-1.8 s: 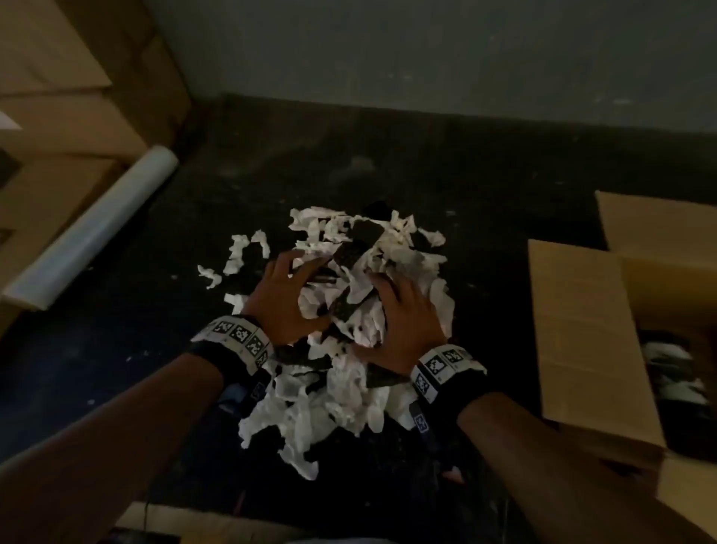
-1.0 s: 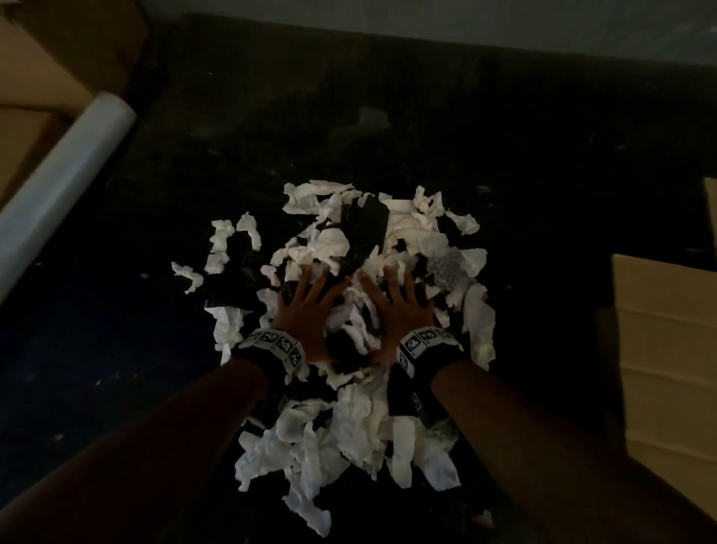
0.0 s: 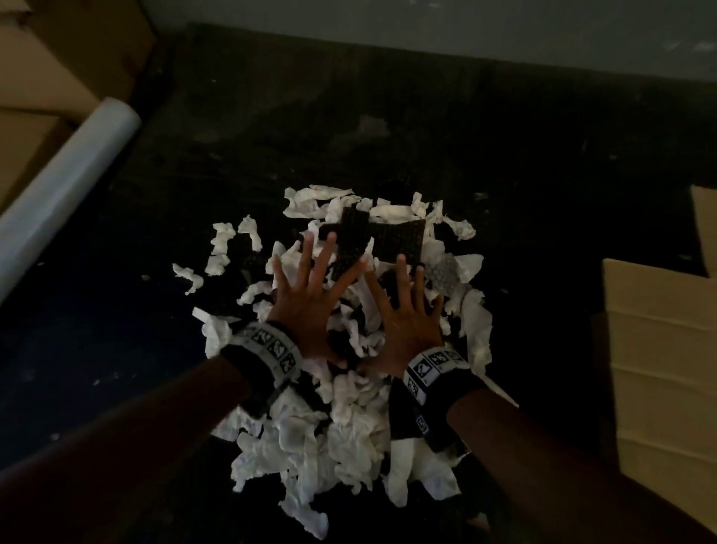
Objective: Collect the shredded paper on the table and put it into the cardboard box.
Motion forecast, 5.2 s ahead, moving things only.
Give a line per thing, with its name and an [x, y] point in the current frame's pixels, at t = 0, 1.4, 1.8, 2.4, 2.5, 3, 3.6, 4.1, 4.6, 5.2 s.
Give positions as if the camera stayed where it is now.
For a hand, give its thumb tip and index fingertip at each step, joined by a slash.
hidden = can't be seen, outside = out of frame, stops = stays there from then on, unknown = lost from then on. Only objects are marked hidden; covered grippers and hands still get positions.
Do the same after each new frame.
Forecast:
bunch of white and black shredded paper: [356, 314] [351, 332] [350, 331] [354, 332] [354, 333] [354, 334] [354, 335] [352, 336] [351, 325] [437, 342]
left hand: [358, 365]/[356, 259] [333, 338]/[344, 301] [327, 338]/[340, 300] [334, 337]/[345, 301] [330, 338]/[343, 302] [327, 340]/[343, 304] [328, 344]/[345, 303] [328, 351]/[348, 309] [325, 326]/[348, 282] [407, 350]/[451, 267]
right hand: [350, 366]/[374, 268] [362, 352]/[362, 299] [355, 333]/[357, 285] [358, 338]/[363, 281] [357, 343]/[364, 287] [362, 341]/[362, 294] [359, 351]/[364, 300] [366, 356]/[363, 300] [367, 354]/[367, 275] [445, 359]/[491, 244]

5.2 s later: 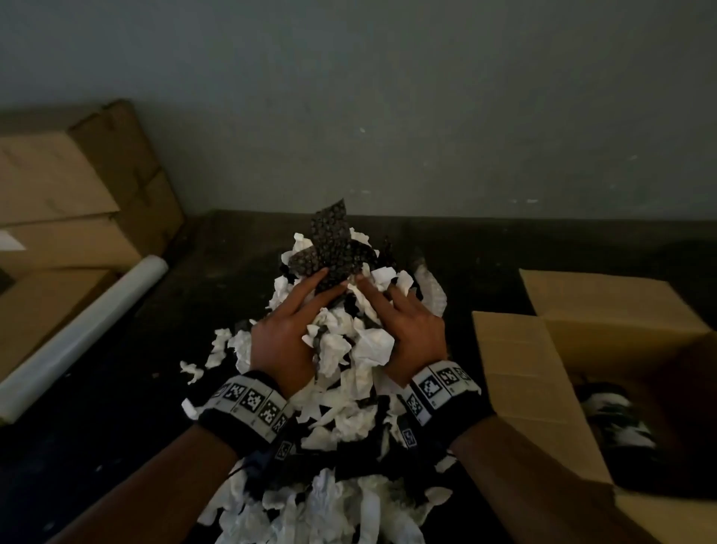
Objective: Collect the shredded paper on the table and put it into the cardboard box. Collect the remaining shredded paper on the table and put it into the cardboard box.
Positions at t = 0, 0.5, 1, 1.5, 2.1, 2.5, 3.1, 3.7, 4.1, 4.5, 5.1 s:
bunch of white and black shredded paper: [347, 328] [613, 295] [697, 372] [709, 420] [653, 423] [638, 426] [611, 419] [658, 435] [644, 442] [645, 440] [618, 411]
small black scrap: hidden hidden [603, 278] [603, 278] [603, 278] [603, 278] [609, 295] [604, 342] hidden hidden hidden
black bubble wrap piece: hidden [423, 289] [519, 339] [519, 339] [519, 339] [561, 333] hidden hidden hidden hidden hidden
left hand: [334, 334]/[343, 285] [603, 301]/[609, 250] [696, 377]/[679, 329] [712, 413]/[690, 334] [672, 450]/[639, 364] [673, 415]/[652, 359] [625, 346]/[612, 304] [660, 443]/[634, 361] [613, 451]/[612, 364] [623, 451]/[611, 368] [647, 352]/[638, 299]
right hand: [357, 344]/[363, 278] [613, 316]/[629, 251] [711, 389]/[702, 323] outside/[686, 349] [668, 434]/[638, 360] [634, 437]/[621, 366] [632, 439]/[626, 363] [672, 429]/[651, 387] [659, 435]/[637, 365] [666, 434]/[629, 364] [644, 349]/[637, 314]

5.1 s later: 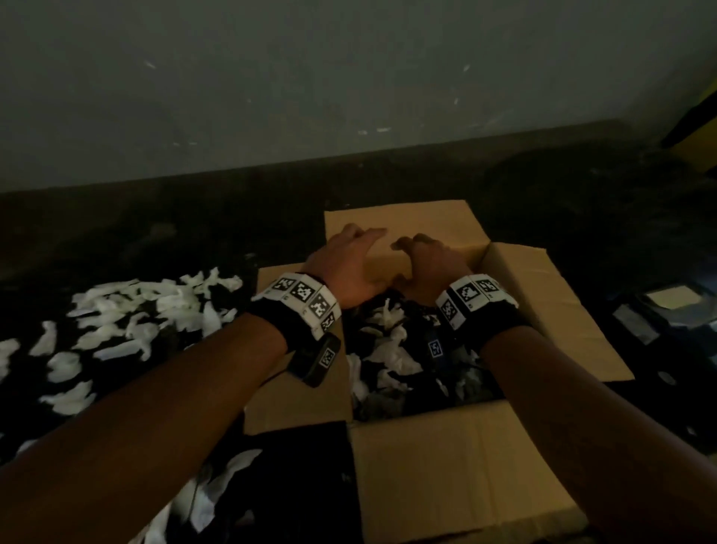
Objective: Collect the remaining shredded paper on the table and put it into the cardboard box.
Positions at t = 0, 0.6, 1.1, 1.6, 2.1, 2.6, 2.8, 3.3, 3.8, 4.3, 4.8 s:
bunch of white shredded paper: [134, 337] [134, 337] [111, 412] [133, 371] [129, 339] [157, 337] [154, 353] [115, 403] [125, 425] [89, 450] [114, 451]
left hand: [386, 284]/[383, 229] [125, 368]/[114, 322] [49, 382]/[14, 357] [72, 331]/[33, 322] [99, 323]/[83, 304] [128, 289]/[125, 271] [130, 310]/[134, 291] [69, 381]/[52, 356] [84, 417]/[67, 391] outside/[16, 499] outside/[90, 462]
right hand: [393, 279]/[395, 243] [136, 341]/[143, 304] [117, 367]/[135, 317] [142, 314]/[175, 278] [128, 310]/[141, 285] [132, 292]/[148, 266] [125, 318]/[133, 297] [120, 370]/[132, 328] [137, 390]/[162, 350] outside/[163, 427] [106, 539]/[135, 435]

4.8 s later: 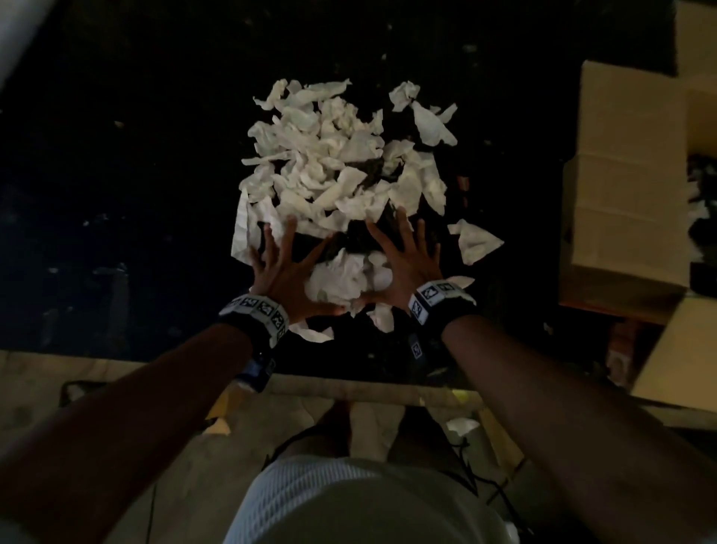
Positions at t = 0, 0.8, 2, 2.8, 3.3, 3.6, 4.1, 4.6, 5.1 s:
bunch of white shredded paper: [342, 230] [346, 237] [333, 176] [338, 171] [328, 177] [329, 182] [333, 183] [336, 183] [332, 140]
left hand: [346, 312]/[330, 233] [315, 312]/[329, 281] [314, 193]/[321, 138] [339, 202]/[339, 111] [327, 204]/[310, 116] [330, 206]/[311, 124] [322, 186]/[323, 145] [321, 188]/[330, 143] [328, 159]/[326, 100]
right hand: [355, 304]/[371, 222] [392, 293]/[370, 271] [350, 182]/[349, 115] [357, 198]/[347, 100] [349, 203]/[320, 111] [346, 207]/[324, 123] [338, 191]/[332, 141] [343, 196]/[340, 159] [338, 160]/[334, 104]

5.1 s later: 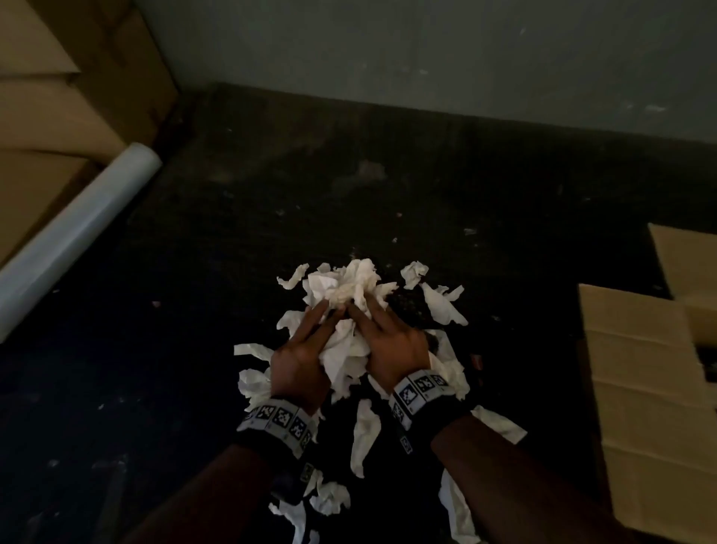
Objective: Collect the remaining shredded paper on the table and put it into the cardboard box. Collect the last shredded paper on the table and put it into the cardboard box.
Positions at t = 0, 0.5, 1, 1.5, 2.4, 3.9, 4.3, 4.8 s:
bunch of white shredded paper: [347, 325] [417, 267] [709, 269] [699, 387] [667, 416] outside stops
small bunch of white shredded paper: hidden [403, 437] [403, 437] [403, 437] [403, 437] [371, 380] [372, 387] [368, 357]
left hand: [343, 358]/[343, 310] [438, 345]/[454, 284] outside outside outside [354, 459]/[308, 407] [315, 417]/[278, 373] [364, 359]/[348, 326]
right hand: [353, 354]/[351, 307] [454, 342]/[462, 279] outside outside outside [412, 454]/[440, 408] [418, 409]/[435, 372] [381, 380]/[390, 347]

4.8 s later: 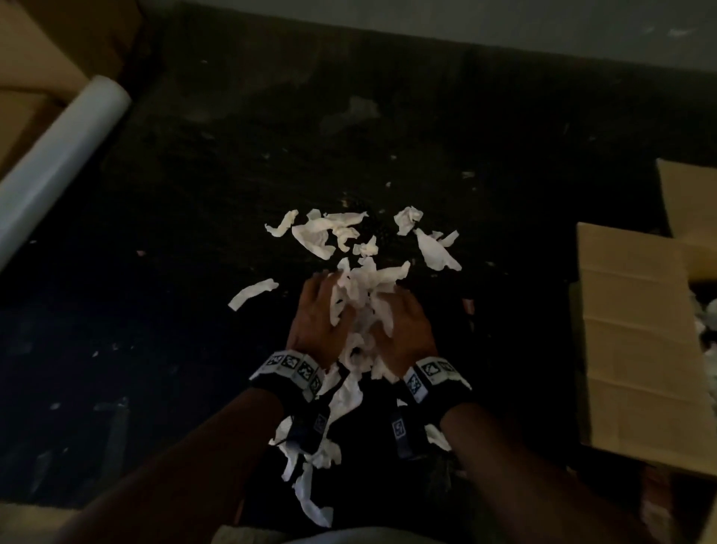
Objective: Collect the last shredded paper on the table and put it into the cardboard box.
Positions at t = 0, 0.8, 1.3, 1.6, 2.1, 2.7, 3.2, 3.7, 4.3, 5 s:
small bunch of white shredded paper: [358, 301] [358, 321] [354, 340] [351, 361] [335, 358] [348, 347] [348, 335] [356, 336] [353, 335] [342, 333]
left hand: [355, 302]/[339, 271] [351, 261]/[330, 235] [364, 245]/[361, 212] [357, 305]/[359, 275] [299, 319]/[272, 277] [323, 540]/[337, 458] [321, 458]/[359, 428] [344, 364]/[355, 322] [338, 441]/[344, 335] [347, 403]/[321, 305]
right hand: [373, 324]/[381, 292] [376, 275]/[384, 249] [362, 243]/[372, 211] [362, 299]/[362, 268] [376, 352]/[380, 312] [434, 452]/[428, 404] [430, 446]/[414, 417] [401, 353]/[393, 309] [399, 406]/[384, 327] [369, 383]/[335, 289]

